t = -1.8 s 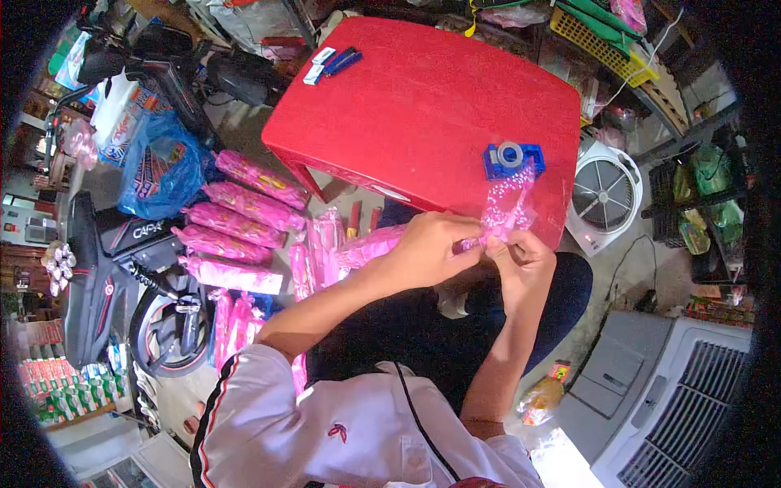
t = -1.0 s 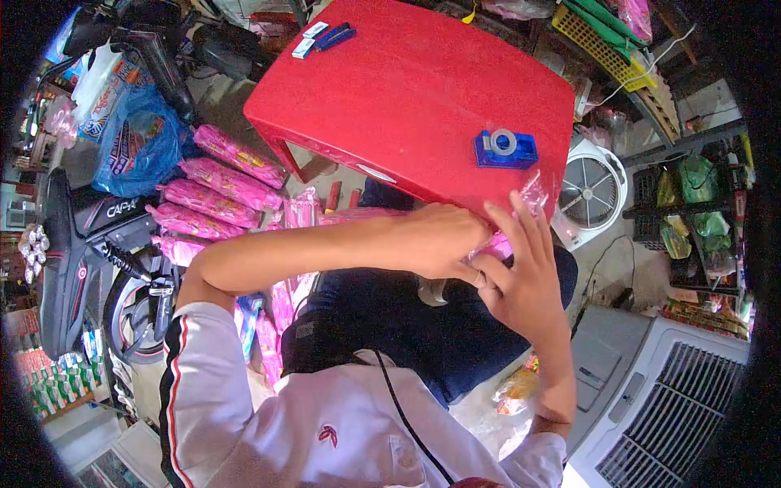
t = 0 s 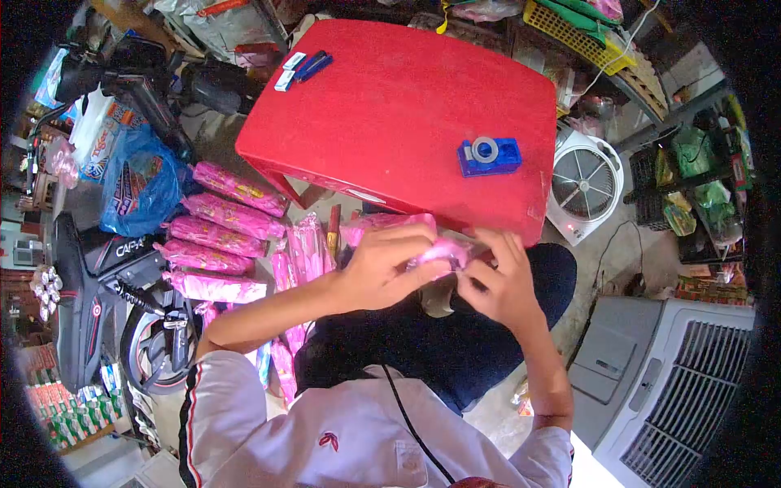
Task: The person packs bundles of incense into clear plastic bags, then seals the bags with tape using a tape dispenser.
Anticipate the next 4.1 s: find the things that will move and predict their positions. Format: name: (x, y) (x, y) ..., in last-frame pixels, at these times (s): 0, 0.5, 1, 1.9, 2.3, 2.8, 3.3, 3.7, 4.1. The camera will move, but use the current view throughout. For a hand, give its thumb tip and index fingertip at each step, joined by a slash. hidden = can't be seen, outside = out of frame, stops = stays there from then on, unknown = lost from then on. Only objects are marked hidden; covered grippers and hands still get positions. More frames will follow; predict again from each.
pink wrapped incense bundle: (403, 227) (426, 255) (441, 246) (447, 246) (452, 249) (454, 257) (453, 279) (448, 282) (464, 271)
left hand: (443, 271)/(437, 260) (427, 317)/(418, 305) (409, 237)/(410, 249) (419, 242)/(415, 243) (431, 255)/(429, 261) (434, 237)/(413, 165) (421, 283)/(431, 272) (417, 284)/(439, 272) (411, 306)/(407, 287)
right hand: (464, 276)/(474, 271) (459, 271)/(471, 263) (465, 293)/(457, 299) (424, 299)/(452, 242) (426, 289)/(445, 252) (439, 282)/(455, 251) (438, 295)/(449, 253) (433, 293)/(436, 268) (470, 273)/(469, 262)

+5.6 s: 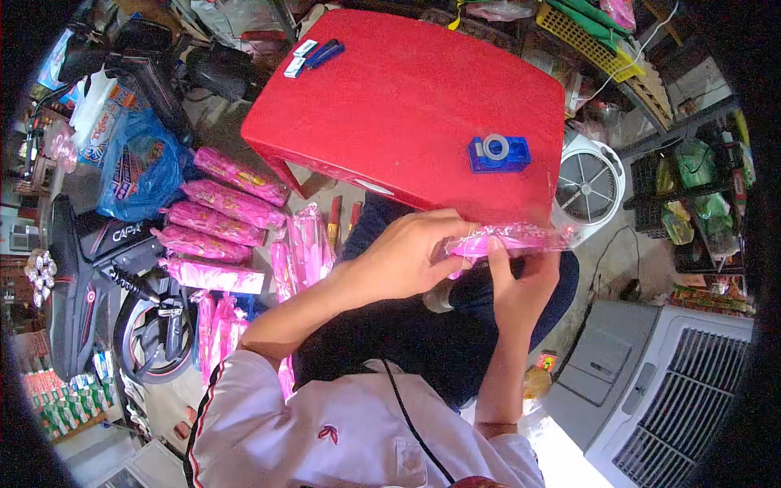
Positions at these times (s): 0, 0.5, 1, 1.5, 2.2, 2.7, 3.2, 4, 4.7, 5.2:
pink wrapped incense bundle: (470, 246) (470, 280) (463, 256) (465, 252) (462, 259) (452, 246) (457, 241) (475, 247) (462, 242) (462, 243)
thin yellow rubber band: hidden hidden hidden (469, 270) (493, 272) (466, 259) hidden hidden hidden (469, 265)
left hand: (463, 266)/(475, 234) (458, 302)/(456, 276) (460, 284)/(457, 263) (436, 216)/(432, 248) (414, 211)/(425, 249) (415, 211)/(435, 227) (433, 243)/(418, 280) (466, 252)/(458, 227) (454, 281)/(457, 272) (462, 274)/(465, 264)
right hand: (492, 241)/(522, 214) (472, 300)/(471, 289) (487, 280)/(497, 275) (491, 285)/(493, 294) (519, 280)/(503, 296) (467, 263)/(467, 246) (459, 269)/(467, 243) (478, 273)/(488, 263) (467, 284)/(473, 271) (466, 281)/(476, 262)

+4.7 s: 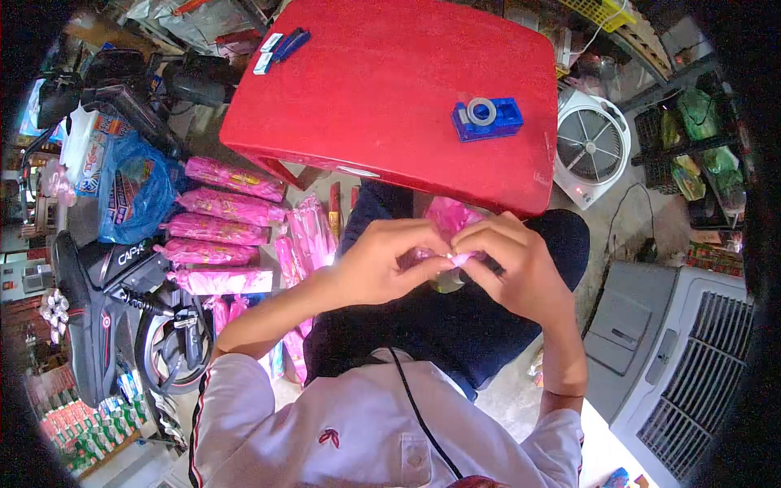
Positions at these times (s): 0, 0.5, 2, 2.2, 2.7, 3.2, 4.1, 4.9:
pink wrapped incense bundle: (449, 222) (449, 222) (466, 217) (457, 228) (433, 250) (428, 237) (468, 238) (321, 245)
left hand: (445, 266)/(447, 255) (453, 257)/(455, 246) (466, 260)/(460, 252) (437, 267)/(440, 257) (447, 266)/(440, 242) (437, 239)/(438, 217) (410, 243)/(437, 176) (309, 254)/(306, 209)
right hand: (459, 268)/(464, 253) (458, 265)/(466, 243) (478, 237)/(464, 215) (484, 234)/(469, 211) (463, 249)/(440, 207) (467, 260)/(490, 161) (436, 321)/(442, 247) (389, 340)/(391, 284)

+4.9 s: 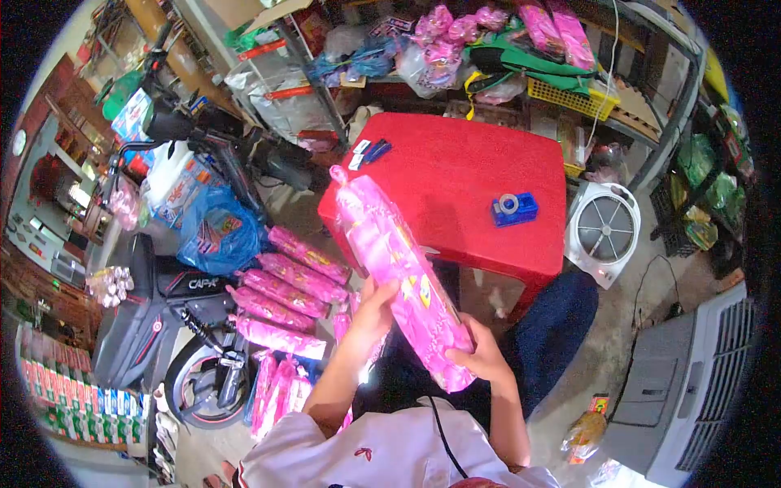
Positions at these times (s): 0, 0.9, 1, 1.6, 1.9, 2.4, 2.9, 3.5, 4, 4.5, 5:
pink wrapped incense bundle: (403, 281) (368, 282) (364, 286) (348, 283) (343, 288) (266, 238) (296, 208) (290, 216) (278, 308) stops
left hand: (395, 283)/(393, 260) (340, 266)/(359, 261) (341, 266)/(360, 263) (302, 285)/(327, 268) (303, 285)/(328, 271) (286, 231)/(263, 232) (306, 207)/(287, 216) (301, 217)/(284, 218) (279, 311)/(267, 317) (269, 304)/(262, 309) (270, 301)/(257, 306)
right hand: (444, 353)/(446, 317) (416, 352)/(427, 324) (416, 351)/(425, 324) (406, 338)/(421, 301) (412, 334)/(409, 319) (411, 328)/(410, 311) (413, 323)/(414, 310) stops

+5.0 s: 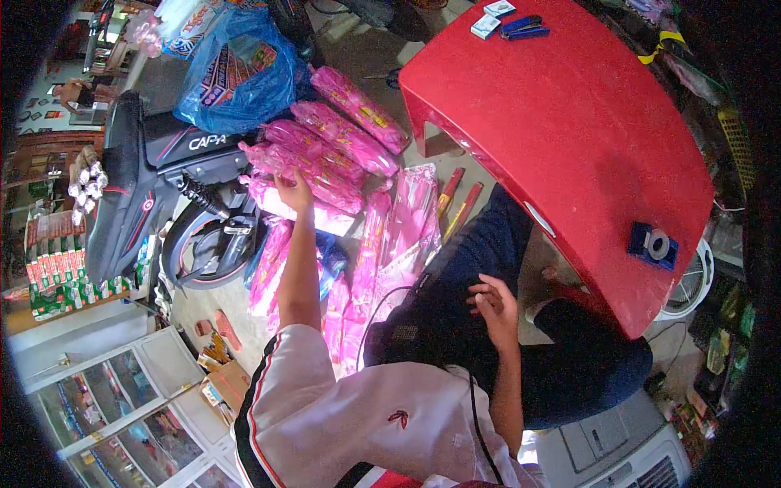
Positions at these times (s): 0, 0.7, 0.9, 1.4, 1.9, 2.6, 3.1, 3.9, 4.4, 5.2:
left hand: (295, 167)/(277, 170) (419, 249)/(413, 243) (421, 249)/(418, 249) (397, 229)/(385, 224) (398, 238)/(396, 233) (413, 255)/(407, 251) (419, 244)/(416, 242) (417, 232)/(416, 233) (402, 226)/(404, 231) (392, 223)/(392, 231)
right hand: (476, 297)/(480, 276) (478, 296)/(481, 278) (476, 297)/(483, 276) (477, 295)/(480, 276) (474, 294)/(479, 274) (421, 219)/(429, 225) (413, 224)/(429, 236) (416, 220)/(424, 232) (421, 217)/(425, 230) (427, 214)/(431, 226)

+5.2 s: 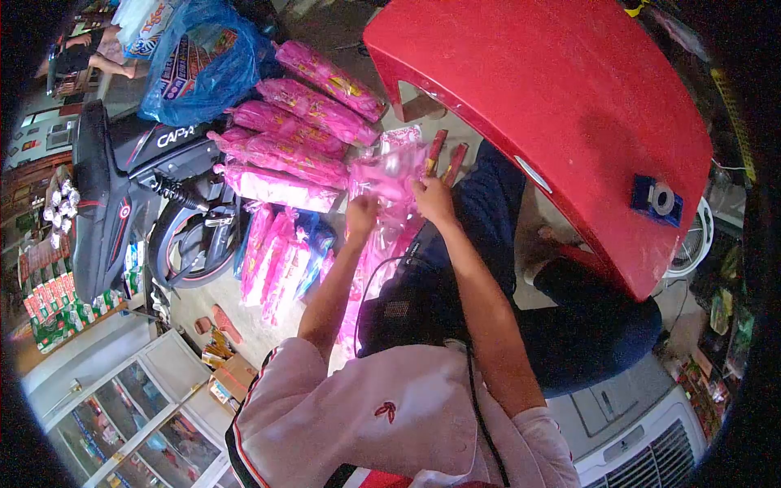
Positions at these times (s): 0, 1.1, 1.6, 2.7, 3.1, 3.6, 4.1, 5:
clear plastic bag with pink pattern: (393, 187) (399, 197) (394, 188) (532, 346) hidden outside (281, 169) (285, 151)
blue tape dispenser: (657, 199) (657, 199) (657, 199) (657, 199) (657, 199) (656, 194) (654, 190) (601, 1)
left hand: (376, 194)/(377, 202) (347, 195)/(351, 197) (310, 177)/(310, 183) (309, 180)/(305, 182) (332, 160)/(313, 117) (494, 41)/(459, 0) (153, 209)/(164, 188) (175, 215)/(162, 198)
right hand: (411, 180)/(417, 192) (438, 202)/(439, 216) (410, 232)/(416, 248) unknown

